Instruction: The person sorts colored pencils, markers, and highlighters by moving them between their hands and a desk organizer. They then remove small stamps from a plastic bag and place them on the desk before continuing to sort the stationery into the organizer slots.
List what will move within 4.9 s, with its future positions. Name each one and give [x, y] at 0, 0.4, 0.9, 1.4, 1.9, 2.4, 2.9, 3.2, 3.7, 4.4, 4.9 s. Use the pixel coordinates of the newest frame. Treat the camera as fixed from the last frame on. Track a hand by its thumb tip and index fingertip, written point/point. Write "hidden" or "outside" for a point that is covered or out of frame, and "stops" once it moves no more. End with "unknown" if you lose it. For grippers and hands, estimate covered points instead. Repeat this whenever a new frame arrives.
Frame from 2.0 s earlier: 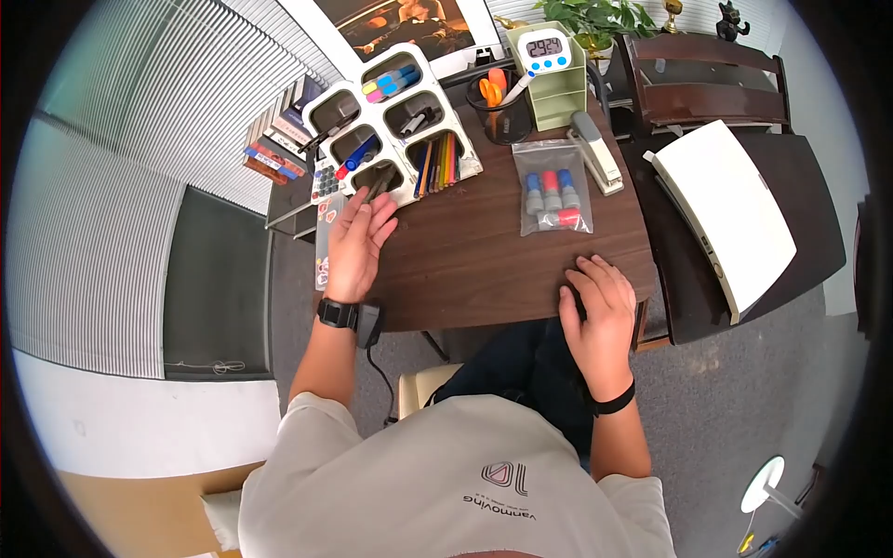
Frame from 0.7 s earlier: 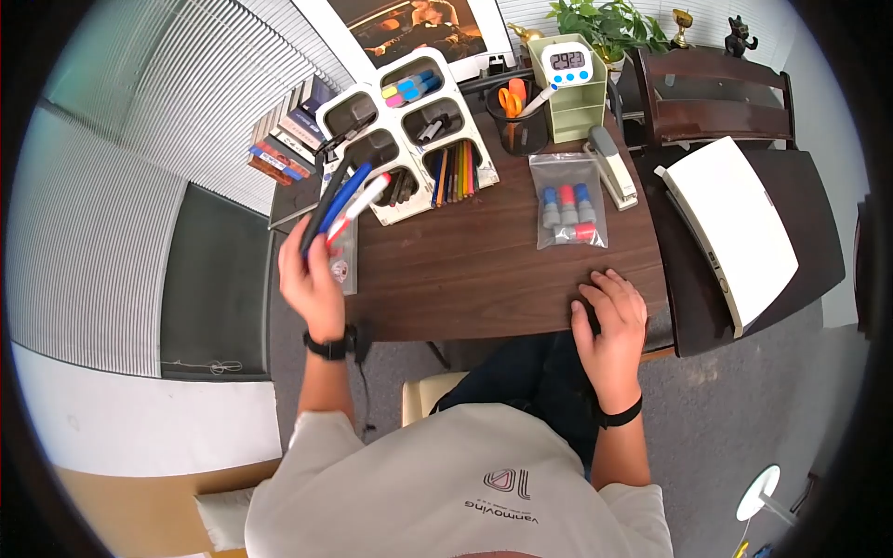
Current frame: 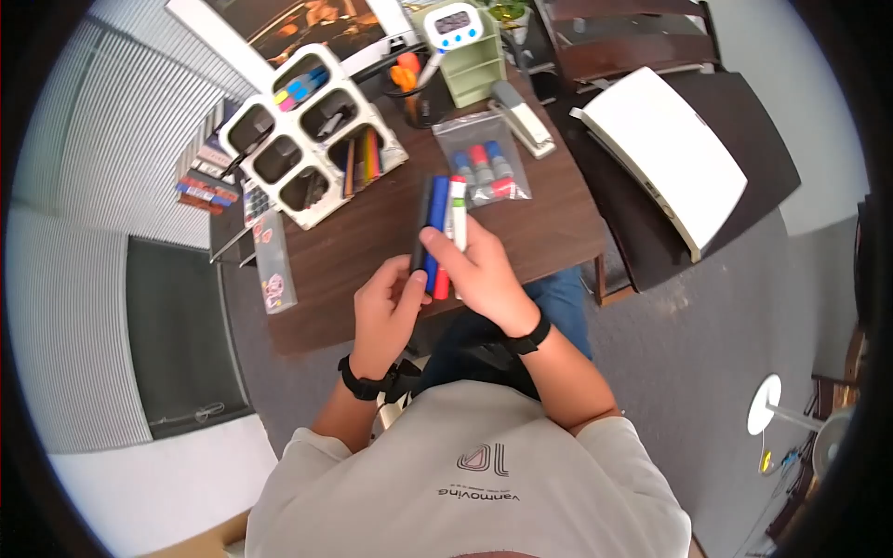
black marker: [421, 227] [282, 185] [281, 168] stops
blue marker: [435, 230] [440, 235] [437, 238] [323, 209] [278, 168] stops
white marker with red cap: [451, 237] [455, 242] [454, 245] [455, 241] [456, 243] [452, 241] [286, 178] [292, 163] stops
white pen with green end: [460, 244] [466, 249] [465, 250] [467, 250] [466, 252] [464, 253] [466, 254] [466, 254] [312, 212] hidden hidden
left hand: [406, 269]/[413, 255] [262, 210]/[287, 210] [312, 217]/[337, 216] [315, 256]/[338, 267] [255, 186]/[293, 174] [422, 305]/[424, 297] [265, 209]/[295, 210] [400, 267]/[411, 263] [330, 257]/[348, 274] [242, 191]/[244, 187] [266, 149]/[270, 122]

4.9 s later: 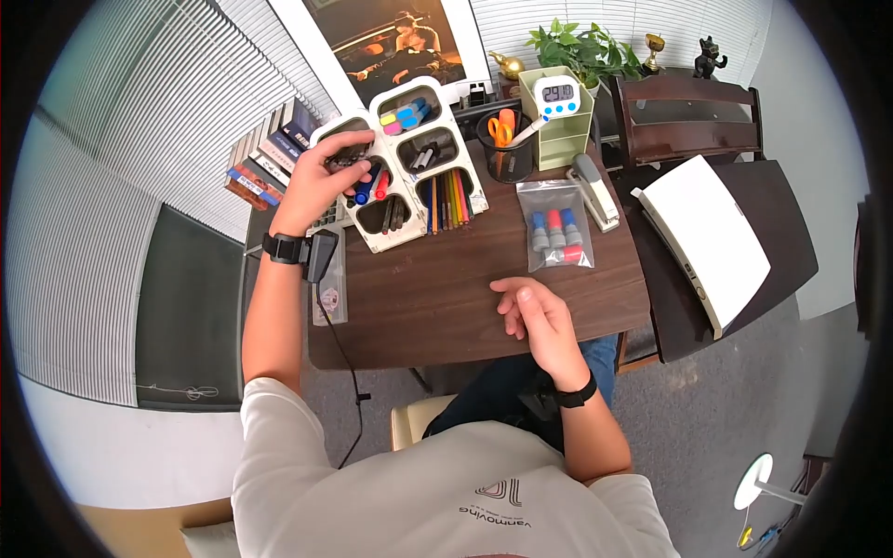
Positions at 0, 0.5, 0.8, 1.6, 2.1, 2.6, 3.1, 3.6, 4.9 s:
bunch of dark pens: [346, 156] [350, 151] [291, 183] [557, 289] [527, 280] [536, 288] [530, 278] [445, 298] [421, 297]
left hand: [365, 166]/[372, 140] [368, 156]/[373, 141] [262, 201]/[269, 181] [508, 323]/[515, 311] [501, 311]/[518, 333] [522, 329]/[523, 351] [514, 330]/[519, 340] [461, 293]/[486, 301] [433, 285]/[447, 280]
right hand: [521, 288]/[495, 288] [516, 290]/[494, 288] [508, 296]/[494, 290] [535, 281]/[513, 289] [509, 311]/[501, 286] [516, 302]/[501, 307] [507, 304]/[494, 301] [443, 325]/[442, 328] [326, 214]/[320, 176]

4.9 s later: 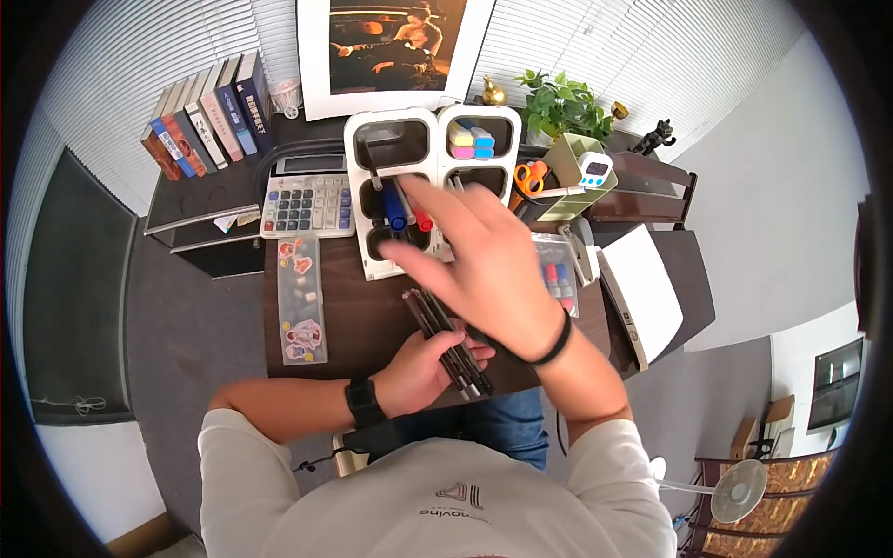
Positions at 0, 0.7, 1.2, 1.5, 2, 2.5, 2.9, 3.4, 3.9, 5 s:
bunch of dark pens: [446, 343] [447, 340] [446, 341] [446, 340] [441, 336] [441, 339] [442, 336] [430, 329] stops
slim black pen: hidden [493, 337] [393, 160] [380, 160] [382, 164] [382, 164] hidden hidden hidden hidden
slim black pen: hidden hidden hidden hidden [456, 329] [481, 211] [384, 162] [387, 163] [387, 163] hidden
left hand: [460, 332]/[472, 326] [454, 324]/[476, 308] [449, 322]/[471, 318] [448, 320]/[471, 318] [451, 320]/[470, 308] [443, 320]/[466, 311] [441, 319]/[465, 312] [439, 314]/[462, 305] [445, 315]/[471, 302] [433, 304]/[469, 295]
right hand: [407, 251]/[422, 198] [525, 362]/[531, 345] [417, 194]/[414, 170] [396, 206]/[393, 176] [494, 367]/[499, 358] [512, 261]/[521, 231] [407, 189]/[405, 165] [477, 332]/[493, 327] [552, 344]/[562, 324] [479, 349]/[492, 342]

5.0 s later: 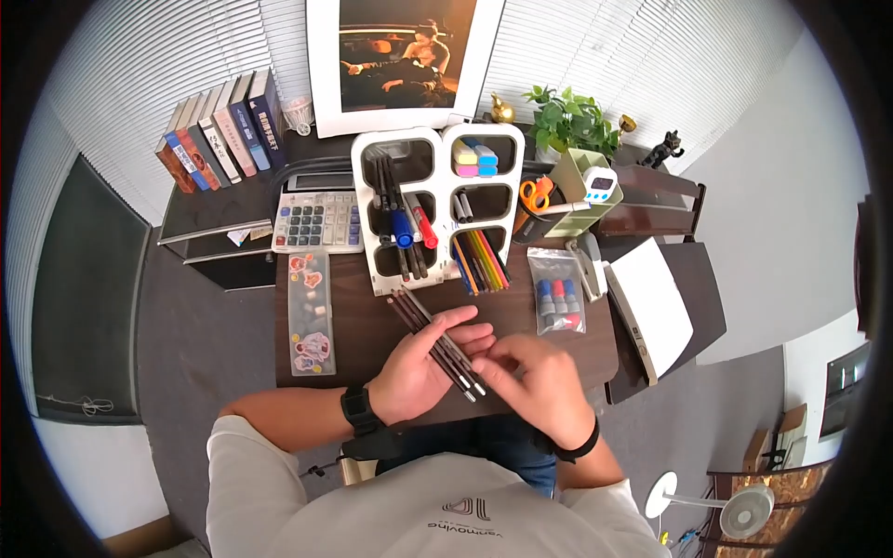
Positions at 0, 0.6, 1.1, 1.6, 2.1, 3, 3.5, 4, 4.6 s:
bunch of dark pens: [437, 343] [444, 355] [456, 356] [449, 343] [452, 348] [456, 356] [451, 338] hidden hidden
slim black pen: hidden [538, 293] [407, 182] hidden hidden hidden hidden hidden hidden
slim dark brown pen: hidden hidden hidden hidden hidden hidden [459, 340] [466, 197] hidden
slim dark brown pen: hidden hidden hidden hidden hidden hidden hidden [459, 367] [462, 348]
left hand: [438, 318]/[474, 310] [441, 323]/[475, 323] [446, 335]/[468, 337] [446, 329]/[463, 323] [453, 331]/[472, 319] [459, 339]/[477, 336] [455, 333]/[477, 318] [447, 323]/[482, 345] [438, 310]/[470, 333]
right hand: [482, 363]/[495, 356] [567, 332]/[584, 316] [420, 207]/[419, 187] [467, 283]/[473, 267] [525, 356]/[531, 346] [442, 235]/[442, 200] [501, 371]/[505, 363] [493, 236]/[502, 217] [492, 341]/[494, 313]

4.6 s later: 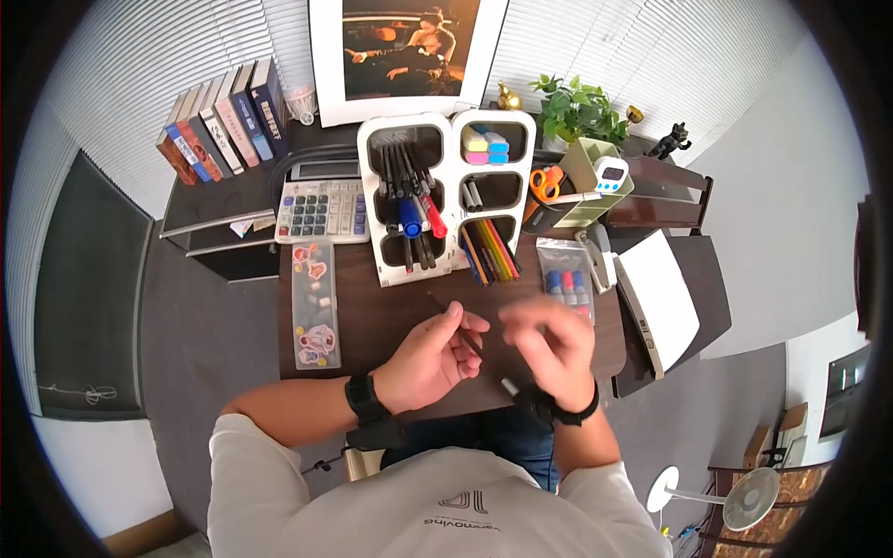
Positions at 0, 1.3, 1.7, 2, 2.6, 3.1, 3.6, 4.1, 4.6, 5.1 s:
slim dark brown pen: [472, 342] [434, 174] hidden hidden hidden hidden hidden hidden hidden hidden
bunch of colored pencils: [488, 252] [488, 252] [488, 252] [488, 252] [488, 252] [493, 254] [501, 270] [531, 353] [560, 346] [522, 356]
blue colored pencil: hidden hidden hidden hidden hidden hidden hidden [534, 338] [565, 334] [533, 337]
left hand: [447, 302]/[480, 326] [443, 298]/[497, 328] [457, 299]/[493, 322] [475, 304]/[483, 317] [498, 269]/[490, 235] [491, 219]/[512, 237] [518, 273]/[521, 268] [542, 386]/[549, 382] [533, 395]/[537, 394] [521, 358]/[541, 318]
right hand: [504, 335]/[507, 306] [445, 196]/[439, 168] [558, 287]/[560, 265] [574, 350]/[572, 344] [569, 361]/[569, 355] [573, 363]/[573, 356] [569, 363]/[568, 355] [560, 356]/[537, 358] [569, 344]/[549, 326] [514, 358]/[509, 332]

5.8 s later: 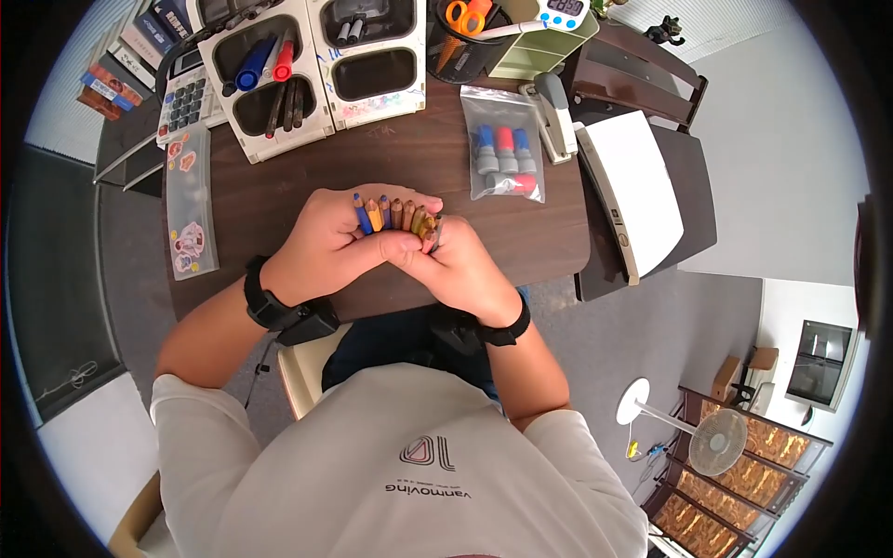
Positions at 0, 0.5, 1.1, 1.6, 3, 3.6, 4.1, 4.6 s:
bunch of colored pencils: [398, 220] [384, 231] [373, 236] [351, 177] [377, 213] [380, 213] [374, 194] [381, 206]
dark green colored pencil: hidden hidden hidden [391, 178] [380, 105] [360, 115] stops
blue colored pencil: [363, 218] [360, 227] [349, 233] [330, 191] [349, 218] [347, 218] [336, 207] [438, 132]
left hand: [401, 245]/[421, 226] [414, 260]/[430, 230] [428, 264]/[451, 227] [375, 166]/[392, 150] [379, 188]/[402, 171] [358, 178]/[411, 181] [353, 169]/[399, 160] [324, 145]/[398, 155]
right hand: [383, 251]/[379, 230] [386, 255]/[378, 212] [388, 265]/[376, 228] [388, 250]/[387, 213] [383, 115]/[389, 91] [376, 133]/[367, 91] [383, 267]/[380, 229] [463, 175]/[467, 149]

